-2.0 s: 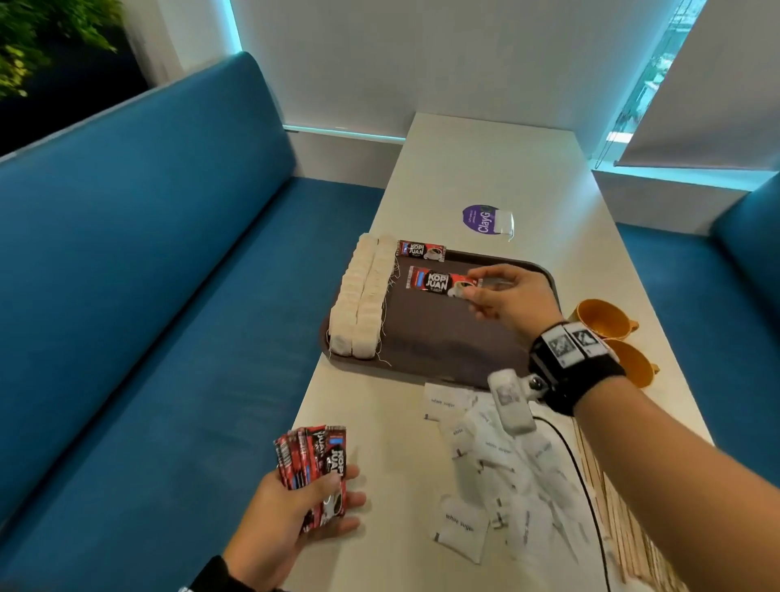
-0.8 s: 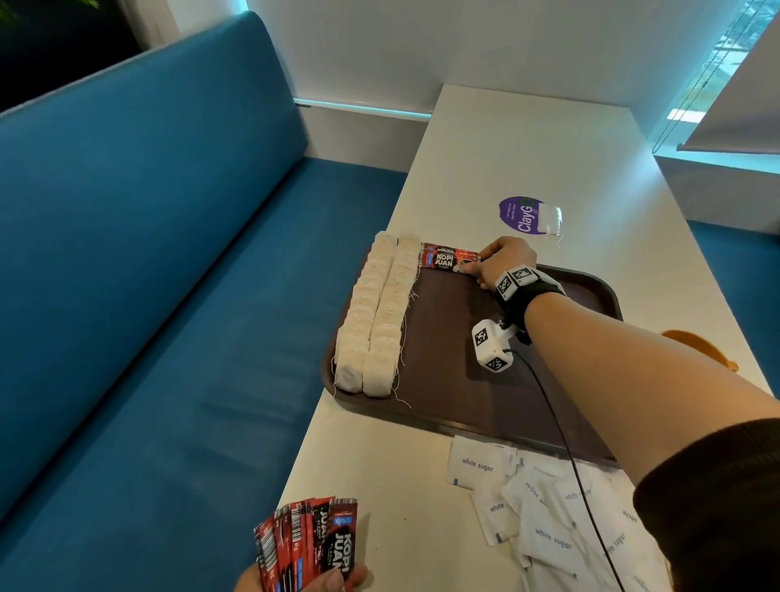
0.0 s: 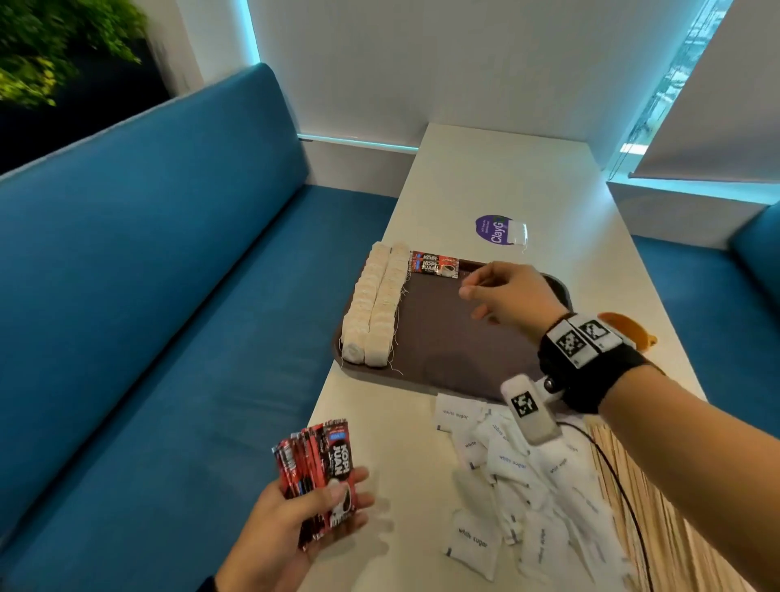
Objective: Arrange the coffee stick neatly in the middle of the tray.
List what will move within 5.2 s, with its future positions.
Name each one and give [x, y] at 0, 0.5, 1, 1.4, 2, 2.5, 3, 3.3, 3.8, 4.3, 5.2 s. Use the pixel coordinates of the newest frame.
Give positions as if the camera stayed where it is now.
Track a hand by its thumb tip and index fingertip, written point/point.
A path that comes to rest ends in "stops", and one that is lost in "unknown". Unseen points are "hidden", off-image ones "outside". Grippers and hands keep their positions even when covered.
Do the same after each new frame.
bunch of red coffee sticks: [317, 474] [351, 515] [342, 530] [337, 509] [311, 482] [315, 477] [315, 473] [315, 479] [329, 479] [364, 555] [354, 558]
red Kopi Juan coffee stick: [339, 466] [384, 484] [415, 514] [415, 503] [453, 276] [432, 273] stops
red Kopi Juan coffee stick: hidden hidden hidden hidden hidden hidden hidden hidden [351, 468] [418, 548] [443, 534]
left hand: [356, 504]/[357, 470] [387, 538]/[390, 498] [366, 500]/[388, 510] [384, 523]/[376, 496] [338, 489]/[345, 472] [344, 493]/[352, 485] [354, 494]/[352, 482] [345, 494]/[350, 480] [357, 498]/[360, 475] [427, 571]/[424, 528] outside/[399, 554]
right hand: [462, 291]/[466, 290] [417, 494]/[422, 479] [446, 540]/[436, 532] [455, 518]/[450, 492] [472, 284]/[478, 273] [445, 274]/[457, 265] [439, 272]/[461, 270] [447, 267]/[466, 269] [459, 306]/[458, 300] [416, 537]/[413, 514] [434, 549]/[444, 490]

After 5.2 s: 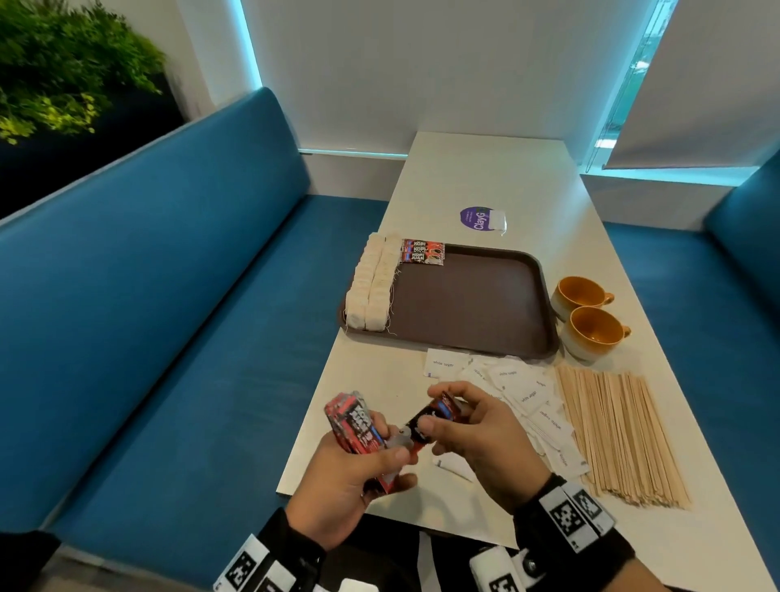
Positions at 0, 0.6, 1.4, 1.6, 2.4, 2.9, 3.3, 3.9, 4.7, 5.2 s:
bunch of red coffee sticks: [360, 437] [349, 421] [325, 410] [327, 406] [331, 404] [334, 404] [347, 404] [363, 448] [382, 455] [349, 429]
red Kopi Juan coffee stick: [427, 424] [416, 436] [436, 261] [431, 254] [420, 262] stops
red Kopi Juan coffee stick: hidden hidden hidden hidden hidden hidden [370, 387] [432, 427] [438, 402] [419, 420]
left hand: [413, 461]/[393, 435] [395, 435]/[384, 422] [351, 416]/[355, 400] [354, 417]/[358, 399] [359, 417]/[361, 403] [364, 415]/[362, 399] [377, 415]/[374, 398] [381, 419]/[401, 439] [428, 461]/[421, 452] [385, 432]/[381, 422]
right hand: [418, 426]/[427, 395] [410, 446]/[418, 420] [449, 271]/[453, 260] [439, 259]/[446, 252] [423, 267]/[436, 260] [431, 239]/[440, 246] [412, 342]/[412, 336] [451, 442]/[454, 427] [439, 427]/[435, 415] [440, 430]/[440, 410]

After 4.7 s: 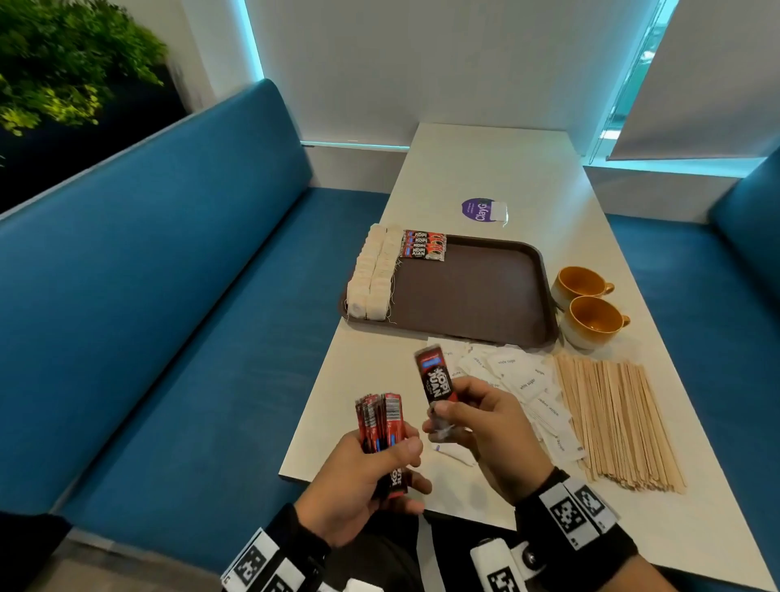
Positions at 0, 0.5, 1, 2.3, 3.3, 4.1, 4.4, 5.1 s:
bunch of red coffee sticks: [381, 437] [349, 412] [334, 403] [332, 399] [362, 411] [349, 428] [356, 433] [340, 409]
red Kopi Juan coffee stick: [436, 386] [418, 405] [434, 292] [421, 258] stops
red Kopi Juan coffee stick: hidden hidden hidden hidden [389, 405] [413, 430] [416, 415] [407, 404]
left hand: [426, 443]/[420, 435] [384, 415]/[380, 406] [355, 409]/[364, 396] [367, 415]/[366, 413] [397, 424]/[391, 398] [393, 431]/[391, 423] [398, 436]/[392, 423] [376, 408]/[379, 404]
right hand: [437, 410]/[434, 400] [438, 413]/[439, 394] [455, 296]/[458, 287] [429, 262]/[439, 257] [421, 381]/[420, 376] [441, 455]/[432, 419] [416, 432]/[435, 376] [437, 400]/[432, 385]

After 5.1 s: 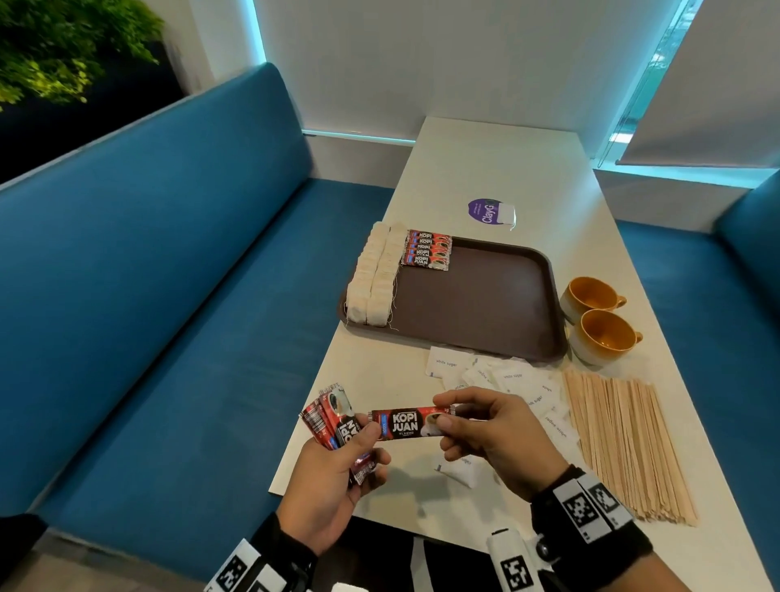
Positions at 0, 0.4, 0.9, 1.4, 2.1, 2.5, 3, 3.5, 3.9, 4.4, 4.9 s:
bunch of red coffee sticks: [338, 427] [328, 418] [327, 417] [328, 414] [331, 413] [339, 427] [332, 444] [340, 438] [334, 429] stops
red Kopi Juan coffee stick: [409, 422] [444, 270] [425, 267] stops
red Kopi Juan coffee stick: hidden hidden hidden hidden [350, 409] [389, 441] [413, 455] [427, 416] [449, 308] [425, 269] [422, 274]
left hand: [377, 428]/[379, 422] [347, 426]/[362, 412] [356, 431]/[364, 421] [357, 431]/[366, 420] [354, 421]/[358, 417] [375, 441]/[375, 438] [382, 452]/[382, 448] [359, 448]/[373, 430] [356, 446]/[360, 430] [362, 454]/[365, 436] [363, 450]/[366, 437]
right hand: [442, 422]/[437, 404] [468, 280]/[469, 268] [440, 267]/[443, 262] [436, 272]/[443, 266] [440, 277]/[439, 278] [430, 411]/[432, 394] [439, 468]/[433, 447] [462, 423]/[462, 399] [479, 321]/[478, 302] [441, 272]/[443, 263] [434, 281]/[437, 273]

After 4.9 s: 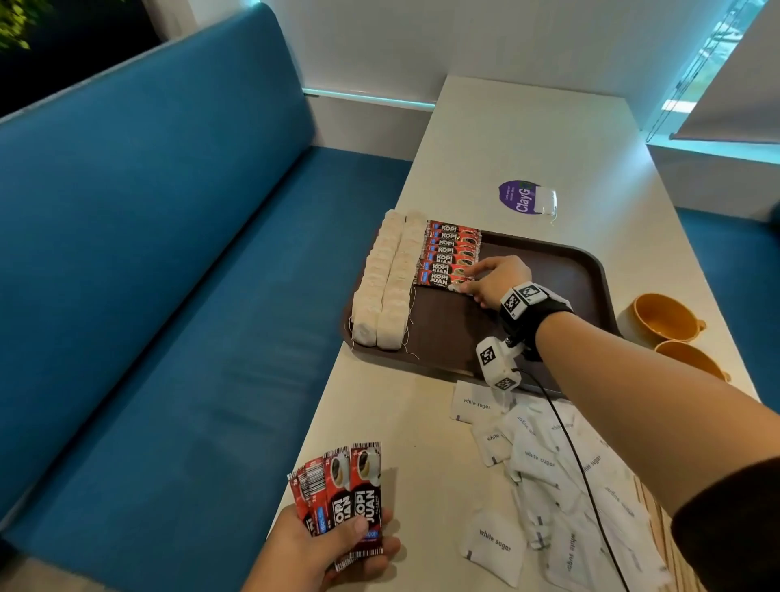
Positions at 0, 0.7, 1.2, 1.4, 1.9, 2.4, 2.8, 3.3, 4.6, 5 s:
bunch of red coffee sticks: [340, 500] [318, 493] [308, 514] [303, 526] [307, 506] [333, 488] [327, 468] [326, 467] [314, 470] [323, 472]
red Kopi Juan coffee stick: [366, 498] [379, 492] [383, 536] [391, 550] [411, 505] [468, 297] [444, 287] stops
red Kopi Juan coffee stick: hidden hidden hidden hidden hidden [354, 493] [353, 465] [354, 465] [403, 525] [465, 394]
left hand: [373, 538]/[375, 506] [362, 517]/[367, 506] [366, 530]/[353, 516] [368, 570]/[362, 522] [353, 513]/[359, 497] [352, 511]/[365, 486] [350, 491]/[362, 466] [351, 489]/[364, 466] [337, 475]/[352, 480] [347, 483]/[353, 452]
right hand: [460, 289]/[464, 279] [461, 357]/[457, 349] [421, 544]/[413, 521] [421, 578]/[423, 539] [452, 534]/[452, 500] [494, 314]/[501, 296] [458, 293]/[464, 283] [462, 296]/[470, 284] [427, 542]/[429, 509] [491, 404]/[495, 379]

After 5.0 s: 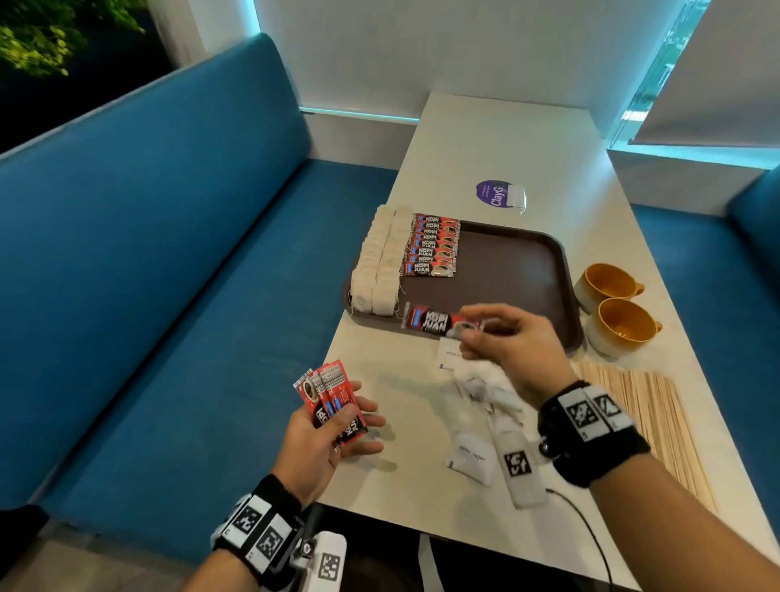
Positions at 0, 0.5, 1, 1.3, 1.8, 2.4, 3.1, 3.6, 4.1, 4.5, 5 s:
bunch of red coffee sticks: [331, 400] [330, 402] [332, 395] [331, 398] [328, 393] [335, 398] [327, 400] [332, 403] [328, 398] [317, 394] [327, 399]
red Kopi Juan coffee stick: [440, 322] [432, 270] [425, 273] stops
red Kopi Juan coffee stick: hidden hidden hidden [348, 395] [367, 390] [426, 390] [368, 405] [425, 406] [386, 427] [388, 406] [444, 276]
left hand: [351, 406]/[355, 388] [349, 410]/[357, 393] [362, 406]/[363, 392] [358, 417]/[360, 394] [354, 407]/[361, 402] [371, 419]/[368, 404] [348, 406]/[357, 397] [351, 403]/[362, 390] [369, 419]/[365, 413] [359, 408]/[358, 403] [351, 417]/[362, 398]
right hand: [462, 336]/[464, 317] [445, 275]/[446, 265] [436, 281]/[442, 273] [446, 263]/[451, 260] [412, 350]/[411, 336] [423, 388]/[436, 393] [400, 407]/[402, 382] [431, 405]/[424, 384] [393, 425]/[391, 409] [420, 406]/[420, 387] [465, 284]/[468, 271]

